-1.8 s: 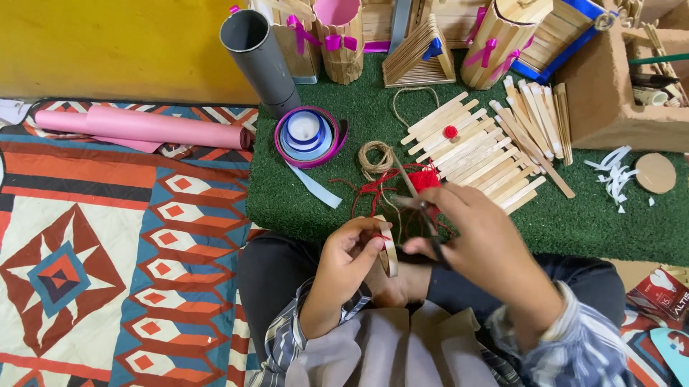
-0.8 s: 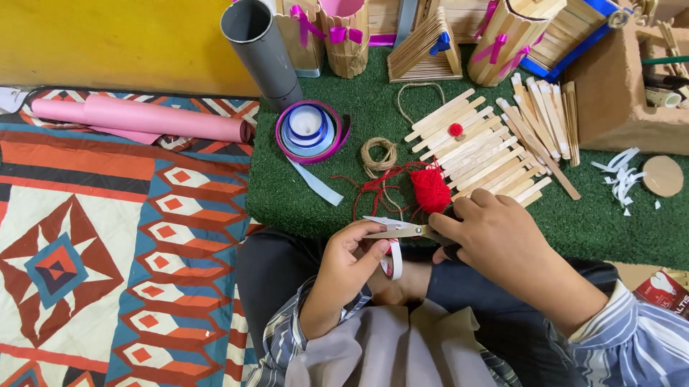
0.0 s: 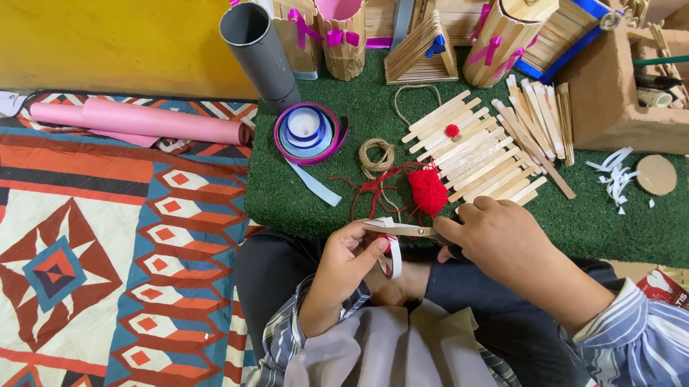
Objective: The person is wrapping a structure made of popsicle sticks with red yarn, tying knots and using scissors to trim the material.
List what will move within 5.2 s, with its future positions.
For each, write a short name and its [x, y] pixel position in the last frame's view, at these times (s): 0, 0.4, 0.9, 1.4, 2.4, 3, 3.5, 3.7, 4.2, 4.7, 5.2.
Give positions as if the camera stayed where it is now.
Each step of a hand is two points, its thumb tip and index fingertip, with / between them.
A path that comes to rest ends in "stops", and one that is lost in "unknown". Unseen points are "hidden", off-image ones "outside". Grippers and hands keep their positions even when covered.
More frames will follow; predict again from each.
black-handled scissors: [424, 231] [458, 198] [437, 208] [417, 208] [422, 234] [419, 222] [363, 183] [363, 182] [367, 184] stops
white tape roll: [391, 254] [363, 221] [341, 182] stops
small red yarn coil: [383, 238] [350, 231] [363, 196] [365, 199] [383, 245] [376, 274] [349, 234] [355, 232] [358, 228] [377, 238] [387, 245]
small white tape piece: hidden [425, 173] [415, 181] [404, 179] [389, 219] [376, 267] hidden hidden hidden hidden hidden
left hand: [390, 246]/[392, 235] [357, 240]/[358, 223] [364, 198]/[355, 161] [368, 203]/[349, 156] [383, 255]/[382, 208] [375, 280]/[378, 262] [350, 230]/[351, 204] [358, 229]/[356, 203] [362, 226]/[359, 201] [378, 233]/[369, 199] [394, 246]/[385, 227]
right hand: [465, 232]/[442, 222] [487, 227]/[475, 197] [425, 238]/[441, 207] [400, 229]/[419, 202] [447, 240]/[440, 214] [450, 240]/[439, 204] [389, 215]/[397, 184] [383, 218]/[399, 178] [391, 204]/[387, 181] [389, 213]/[389, 214] [404, 239]/[404, 231]

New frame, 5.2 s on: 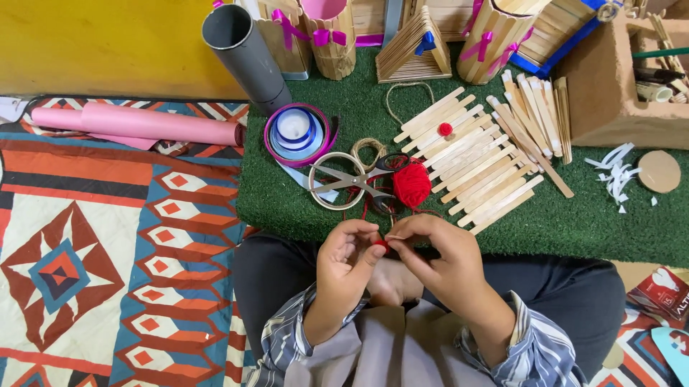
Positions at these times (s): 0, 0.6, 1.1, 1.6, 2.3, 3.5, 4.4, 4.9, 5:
small red yarn coil: [380, 246] [384, 249] [387, 261] [380, 255] [385, 265] [404, 262] [401, 254] [407, 257] [408, 257]
small white tape piece: hidden [412, 238] [412, 253] hidden hidden hidden hidden hidden hidden
left hand: [387, 247]/[378, 228] [386, 252]/[377, 244] [388, 264]/[378, 257] [384, 258]/[377, 243] [385, 264]/[382, 262] [400, 262]/[401, 264] [399, 259]/[396, 256] [405, 266]/[404, 264] [407, 270]/[403, 265]
right hand: [396, 239]/[396, 232] [398, 254]/[412, 237] [400, 264]/[413, 251] [396, 267]/[414, 252] [397, 274]/[419, 258] [435, 280]/[452, 273] [405, 267]/[407, 262] [410, 266]/[415, 262] [411, 265]/[417, 262]

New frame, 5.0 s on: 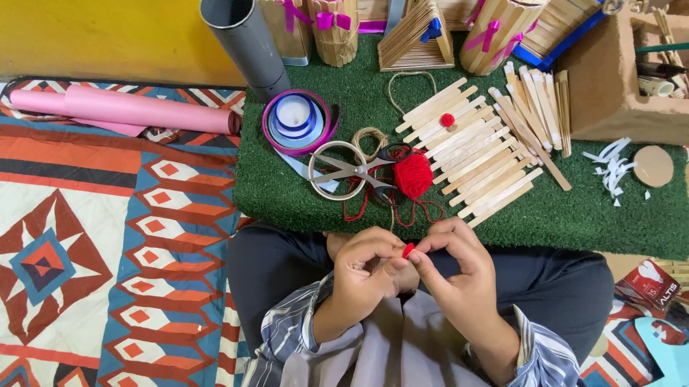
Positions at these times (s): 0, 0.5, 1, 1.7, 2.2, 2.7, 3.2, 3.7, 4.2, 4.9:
small red yarn coil: [408, 250] [405, 252] [410, 254] [418, 261] [415, 258] [415, 251] [422, 244] [435, 227] [458, 226] [466, 226]
small white tape piece: hidden hidden hidden hidden hidden hidden [423, 243] [436, 230] hidden hidden
left hand: [408, 264]/[404, 259] [401, 253]/[401, 254] [408, 263]/[406, 253] [404, 262]/[408, 246] [408, 257]/[408, 260] [413, 258]/[412, 254] [413, 253]/[413, 247] [431, 236]/[429, 227] [454, 232]/[453, 230] [465, 236]/[464, 229]
right hand: [412, 259]/[417, 256] [418, 260]/[419, 241] [415, 265]/[419, 258] [426, 267]/[424, 263] [434, 258]/[433, 248] [428, 256]/[426, 256] [427, 256]/[432, 248] [441, 238]/[439, 234] [459, 234]/[471, 227] [466, 239]/[471, 228]

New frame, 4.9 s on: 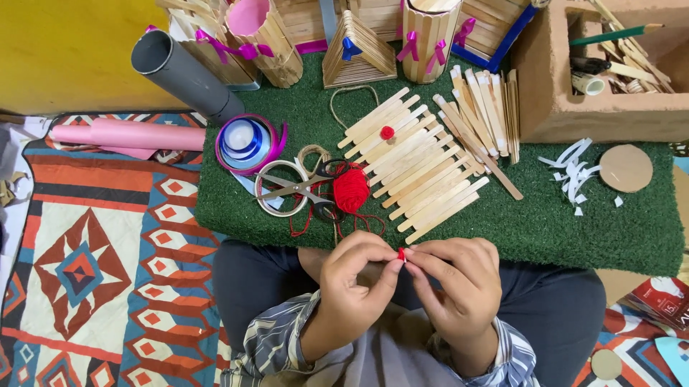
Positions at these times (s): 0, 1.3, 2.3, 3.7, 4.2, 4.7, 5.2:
right hand: [404, 267]/[406, 256] [416, 272]/[418, 265] [408, 264]/[411, 254] [412, 258]/[408, 256] [415, 259]/[412, 257] [416, 257]/[415, 251] [414, 266]/[417, 257]

